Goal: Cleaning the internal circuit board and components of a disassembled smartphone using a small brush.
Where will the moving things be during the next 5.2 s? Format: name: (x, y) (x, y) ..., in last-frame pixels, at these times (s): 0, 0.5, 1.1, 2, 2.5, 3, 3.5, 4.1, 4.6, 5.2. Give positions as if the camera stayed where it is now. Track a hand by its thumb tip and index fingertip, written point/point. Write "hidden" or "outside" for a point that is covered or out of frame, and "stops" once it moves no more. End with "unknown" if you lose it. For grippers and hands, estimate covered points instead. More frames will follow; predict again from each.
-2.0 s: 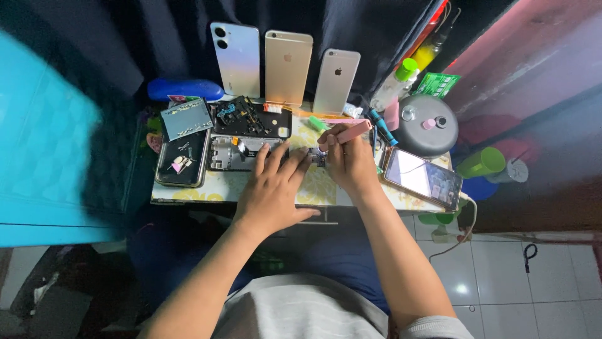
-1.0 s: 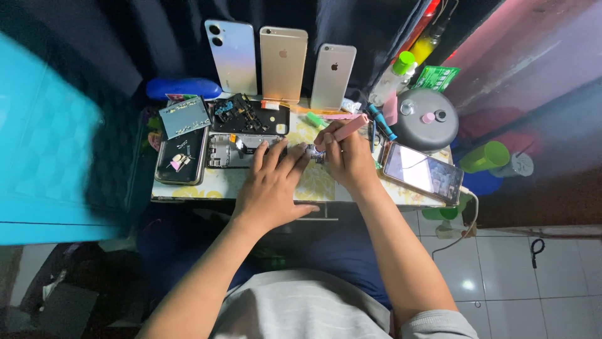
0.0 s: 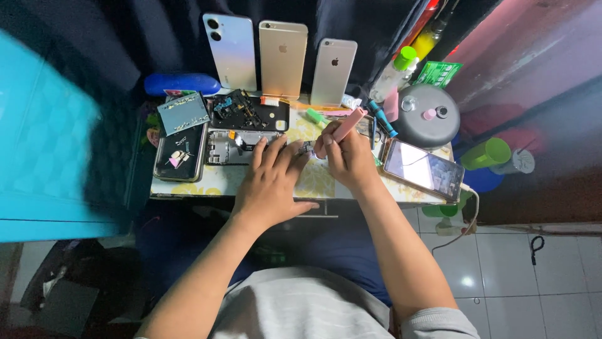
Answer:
left hand: (314, 206)/(307, 157) (314, 205)/(307, 158) (313, 204)/(307, 155) (314, 206)/(309, 161) (313, 207)/(313, 167) stops

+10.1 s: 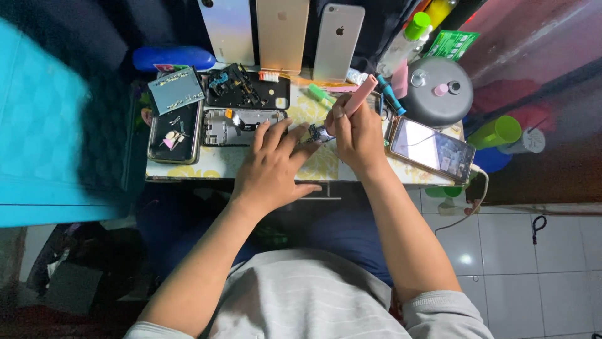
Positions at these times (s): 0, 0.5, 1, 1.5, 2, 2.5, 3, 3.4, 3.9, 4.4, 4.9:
right hand: (340, 108)/(331, 113) (339, 106)/(332, 114) (338, 104)/(335, 111) (338, 105)/(335, 112) (341, 106)/(333, 117) (342, 104)/(335, 116) (340, 103)/(335, 111) (341, 102)/(337, 107) stops

